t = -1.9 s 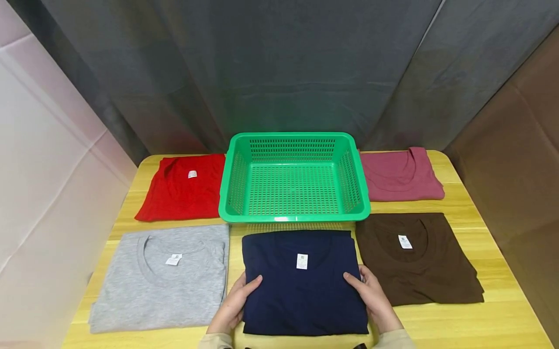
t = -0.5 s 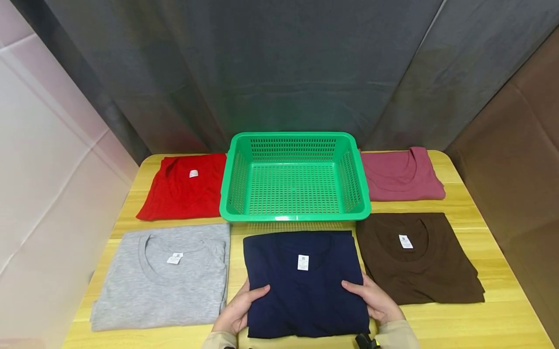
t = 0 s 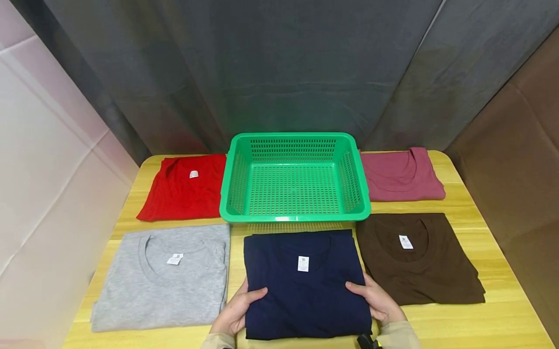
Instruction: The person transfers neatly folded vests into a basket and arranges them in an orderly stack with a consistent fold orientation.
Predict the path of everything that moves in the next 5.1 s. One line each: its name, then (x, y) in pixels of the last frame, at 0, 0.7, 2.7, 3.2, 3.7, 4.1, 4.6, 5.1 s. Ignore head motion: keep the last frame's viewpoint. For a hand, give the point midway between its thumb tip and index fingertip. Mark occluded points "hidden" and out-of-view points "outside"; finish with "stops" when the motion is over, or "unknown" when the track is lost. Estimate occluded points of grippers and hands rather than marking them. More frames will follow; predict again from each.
folded navy vest: (306, 285) (307, 288) (311, 280) (310, 278) (308, 267) (306, 256) (307, 245) (306, 234)
left hand: (251, 275) (246, 277) (246, 267) (245, 266) (244, 258) (242, 245) (242, 231) (243, 222)

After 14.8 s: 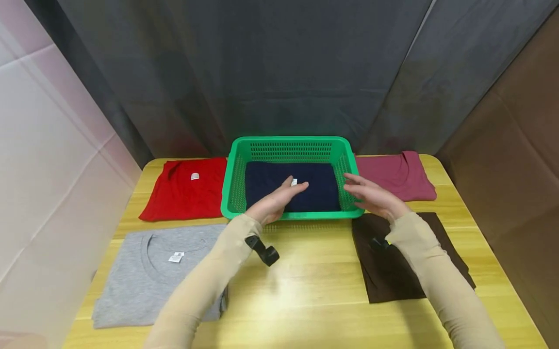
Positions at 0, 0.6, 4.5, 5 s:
folded brown vest: (402, 264) (402, 264) (401, 264) (389, 273)

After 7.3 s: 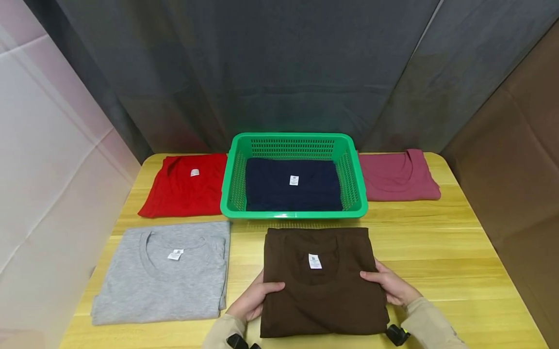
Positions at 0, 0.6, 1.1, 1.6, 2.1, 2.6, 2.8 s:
folded brown vest: (322, 282) (311, 287) (308, 280) (306, 256) (304, 231) (301, 213) hidden
left hand: (272, 271) (259, 275) (253, 270) (253, 246) (252, 219) (249, 200) unknown
right hand: (346, 263) (340, 265) (340, 260) (338, 238) (334, 215) (330, 195) unknown

